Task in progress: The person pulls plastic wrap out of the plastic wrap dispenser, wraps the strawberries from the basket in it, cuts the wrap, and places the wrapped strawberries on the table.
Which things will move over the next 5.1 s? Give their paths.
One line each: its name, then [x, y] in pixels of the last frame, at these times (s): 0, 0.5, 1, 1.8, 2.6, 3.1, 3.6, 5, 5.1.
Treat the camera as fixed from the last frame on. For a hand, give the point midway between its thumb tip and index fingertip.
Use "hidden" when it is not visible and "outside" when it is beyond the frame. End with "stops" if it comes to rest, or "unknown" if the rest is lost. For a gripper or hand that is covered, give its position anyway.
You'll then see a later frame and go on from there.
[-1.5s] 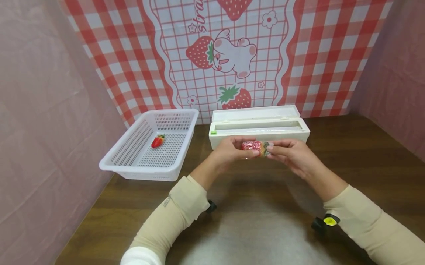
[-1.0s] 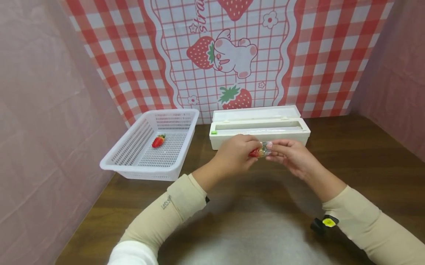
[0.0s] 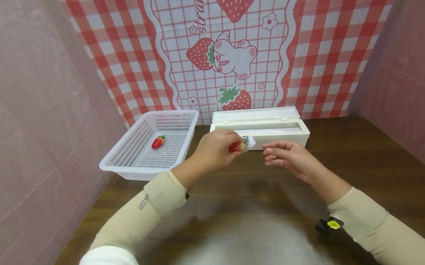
plastic-wrapped strawberry: [240, 146] [227, 141] [207, 133] [203, 139] [212, 159] [210, 156] stops
left hand: [245, 147] [232, 141] [214, 135] [209, 141] [213, 160] [208, 158] [207, 158] [228, 135] [228, 135]
right hand: [268, 149] [267, 159] [264, 168] [263, 170] [264, 171] [265, 171] [265, 171] [292, 128] [291, 129]

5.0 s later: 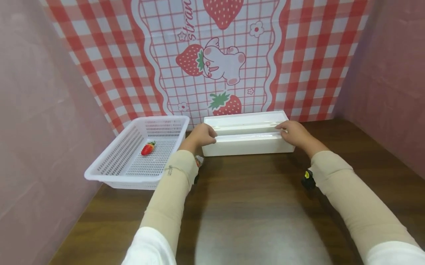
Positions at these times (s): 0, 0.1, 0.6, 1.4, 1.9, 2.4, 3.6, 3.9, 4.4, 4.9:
clear plastic wrap sheet: [248, 136] [248, 136] [248, 136] [248, 134] [247, 133] [248, 132] [247, 126] [248, 125] [247, 122] [248, 120]
left hand: [219, 139] [219, 139] [219, 137] [217, 134] [214, 130] [213, 128] [211, 120] [211, 118] [208, 115] [209, 109]
right hand: [281, 131] [280, 132] [280, 133] [279, 131] [285, 129] [290, 127] [292, 117] [292, 115] [292, 112] [295, 107]

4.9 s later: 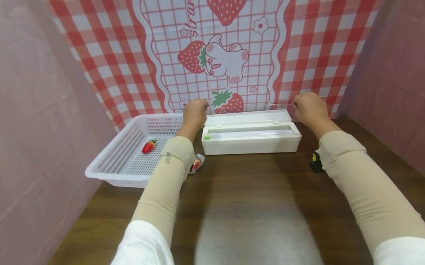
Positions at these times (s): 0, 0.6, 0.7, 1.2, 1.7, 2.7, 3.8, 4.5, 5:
clear plastic wrap sheet: [250, 119] [251, 117] [251, 116] [252, 114] [251, 112] [251, 106] [253, 101] [253, 96] [254, 94]
left hand: [211, 108] [210, 102] [210, 102] [209, 97] [208, 94] [206, 83] [205, 69] [203, 63] [204, 55]
right hand: [298, 107] [300, 102] [301, 101] [302, 96] [303, 90] [307, 79] [315, 66] [319, 57] [325, 51]

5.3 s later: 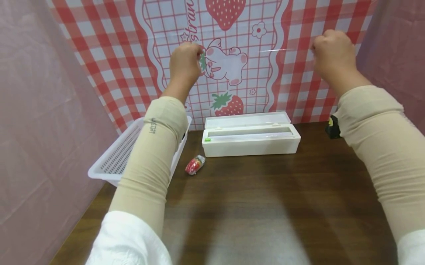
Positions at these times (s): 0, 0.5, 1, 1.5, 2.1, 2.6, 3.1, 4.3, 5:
clear plastic wrap sheet: [253, 94] [254, 94] [257, 97] [261, 114] [264, 148] [259, 172] [257, 178] stops
left hand: [203, 56] [204, 54] [208, 59] [211, 95] [214, 160] [218, 197] [216, 214] [219, 196] [197, 162]
right hand: [321, 51] [323, 49] [330, 53] [344, 76] [344, 140] [327, 191] [318, 210] [291, 183] [279, 180]

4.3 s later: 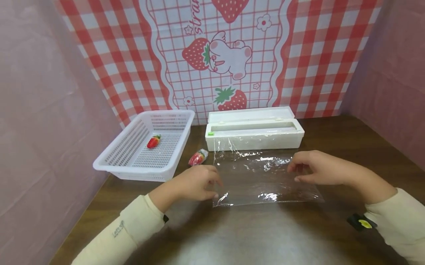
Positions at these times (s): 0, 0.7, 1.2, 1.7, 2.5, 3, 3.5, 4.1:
red strawberry: [154, 142] [154, 142] [154, 142] [154, 142] [154, 142] hidden hidden [159, 133]
left hand: [223, 190] [200, 156] [185, 142] [178, 131] [164, 128] [166, 137] unknown
right hand: [295, 177] [283, 174] [282, 175] [283, 176] [283, 176] [285, 175] [282, 177] [281, 177]

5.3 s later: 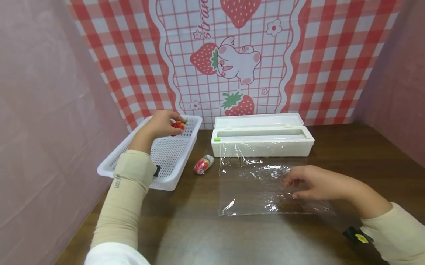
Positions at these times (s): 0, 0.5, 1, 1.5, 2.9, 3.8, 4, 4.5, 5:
red strawberry: [179, 127] [188, 125] [204, 140] [220, 151] [265, 185] [272, 188] stops
left hand: [189, 126] [198, 127] [215, 142] [230, 154] [272, 189] [280, 188] [275, 184] [233, 212] [226, 214]
right hand: [292, 191] [294, 193] [295, 194] [296, 196] [299, 199] [300, 201] [304, 201] [328, 211] [330, 213]

